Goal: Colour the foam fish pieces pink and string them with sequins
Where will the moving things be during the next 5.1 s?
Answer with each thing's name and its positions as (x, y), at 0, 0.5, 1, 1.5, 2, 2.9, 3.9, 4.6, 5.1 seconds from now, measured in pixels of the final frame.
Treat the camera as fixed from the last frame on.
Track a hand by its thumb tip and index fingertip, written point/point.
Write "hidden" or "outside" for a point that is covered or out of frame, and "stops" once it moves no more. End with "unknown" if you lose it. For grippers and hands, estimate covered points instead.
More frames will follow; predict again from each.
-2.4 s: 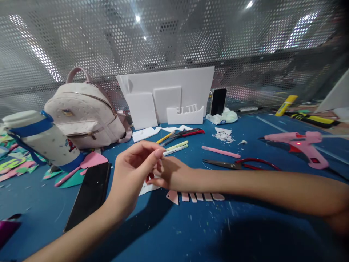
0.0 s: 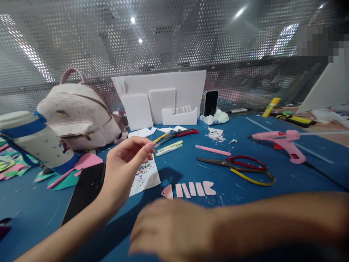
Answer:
thin needle with thread: (154, 146) (156, 146) (158, 146) (159, 146) (159, 147) (159, 148) (160, 149) stops
left hand: (152, 144)/(152, 148) (153, 145)/(153, 149) (154, 145)/(154, 149) (154, 146)/(153, 149) (154, 146)/(154, 150) (154, 146)/(154, 151) (156, 146)/(156, 151) (157, 148)/(157, 153) (161, 150)/(160, 155)
right hand: (153, 227)/(143, 231) (170, 163)/(170, 163) (174, 163)/(175, 166) (170, 152)/(171, 154) (168, 154)/(169, 156) (163, 169)/(164, 172) (167, 167)/(169, 169) (181, 166)/(184, 172) unknown

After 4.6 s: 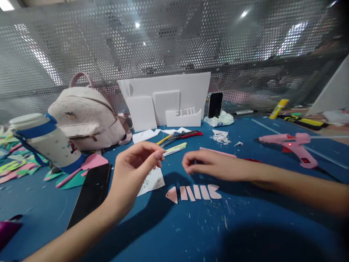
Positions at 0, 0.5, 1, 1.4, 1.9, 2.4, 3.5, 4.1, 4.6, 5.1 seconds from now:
thin needle with thread: (165, 151) (167, 153) (169, 155) (167, 155) (165, 155) (165, 155) (168, 156) stops
left hand: (162, 150)/(163, 155) (166, 152)/(165, 157) (166, 154)/(166, 159) (167, 154)/(166, 160) (166, 154)/(165, 158) (166, 153)/(166, 158) (168, 155)/(168, 161) stops

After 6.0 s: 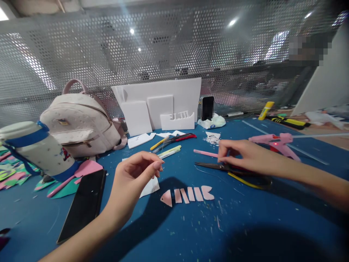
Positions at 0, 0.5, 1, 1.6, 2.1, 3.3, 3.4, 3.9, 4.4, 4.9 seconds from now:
thin needle with thread: (163, 159) (164, 161) (177, 176) (176, 180) (175, 180) (176, 166) (176, 166) (176, 171) (176, 181) (175, 183)
left hand: (160, 161)/(161, 167) (162, 161)/(163, 166) (175, 174)/(175, 180) (175, 179)/(176, 187) (171, 181)/(173, 189) (152, 169)/(153, 172) (153, 169)/(154, 173) (160, 174)/(162, 177) (161, 177)/(160, 178) (162, 179)/(162, 180)

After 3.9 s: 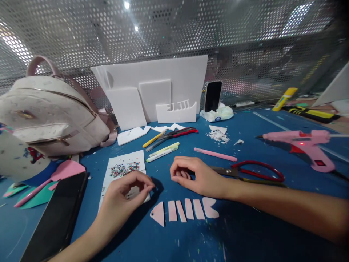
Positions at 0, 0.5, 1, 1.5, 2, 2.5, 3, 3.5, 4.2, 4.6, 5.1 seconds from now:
thin needle with thread: (170, 180) (169, 193) (169, 196) (168, 195) (169, 190) (167, 194) (168, 198) (173, 168) (167, 197) (170, 174) (169, 175)
small sequin: (154, 187) (153, 189) (155, 192) (158, 196) (158, 196) (162, 199) (167, 200) hidden hidden hidden hidden
left hand: (150, 184)/(151, 188) (150, 187)/(150, 189) (152, 190)/(151, 191) (153, 193)/(159, 201) (152, 194)/(159, 199) (158, 196)/(162, 202) (163, 201)/(167, 207) (161, 228)/(171, 233) (156, 198)/(162, 208) (125, 180)/(129, 180) (120, 177)/(123, 181)
right hand: (173, 178)/(175, 180) (175, 191)/(175, 195) (175, 194)/(176, 198) (176, 194)/(177, 196) (177, 187)/(177, 190) (175, 191)/(174, 194) (171, 196)/(172, 195) (177, 168)/(177, 170) (170, 196)/(170, 197) (173, 171)/(173, 175) (172, 173)/(172, 176)

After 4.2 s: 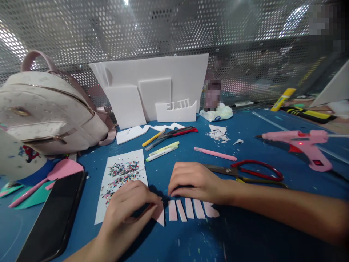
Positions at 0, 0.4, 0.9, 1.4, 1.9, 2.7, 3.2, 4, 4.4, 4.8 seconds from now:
thin needle with thread: (167, 196) (171, 174) (169, 175) (169, 175) (169, 175) (170, 183) (165, 192) (165, 191) (165, 191) (169, 194)
small sequin: hidden hidden hidden hidden hidden (153, 193) (157, 197) (156, 197) (156, 196) (165, 195)
left hand: (156, 198)/(163, 208) (125, 180)/(129, 180) (120, 177)/(122, 180) (125, 175)/(126, 178) (123, 172)/(126, 173) (150, 194)/(151, 196) (156, 196)/(154, 199) (155, 196)/(153, 200) (155, 195)/(153, 197) (164, 193)/(162, 197)
right hand: (171, 195)/(170, 196) (173, 170)/(174, 174) (173, 172)/(173, 176) (172, 173)/(172, 176) (173, 173)/(172, 176) (176, 180)/(176, 182) (176, 185)/(176, 188) (175, 184)/(175, 188) (174, 186)/(174, 191) (174, 191)/(174, 194)

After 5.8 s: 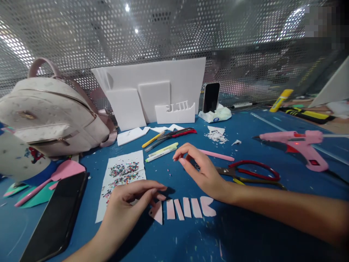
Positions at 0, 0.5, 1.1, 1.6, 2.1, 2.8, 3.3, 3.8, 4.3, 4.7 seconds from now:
thin needle with thread: (173, 161) (168, 190) (166, 184) stops
left hand: (157, 188)/(166, 187) (156, 190)/(165, 190) (119, 183)/(119, 188) (106, 191)/(111, 197) (105, 190)/(109, 196) unknown
right hand: (182, 159)/(174, 160) (170, 191)/(168, 187) (170, 181)/(171, 185) (169, 182)/(170, 185) (170, 183)/(170, 185) (169, 183)/(169, 185) (169, 182)/(170, 185) (170, 181)/(170, 184) (169, 181)/(170, 183) (172, 183)/(174, 185)

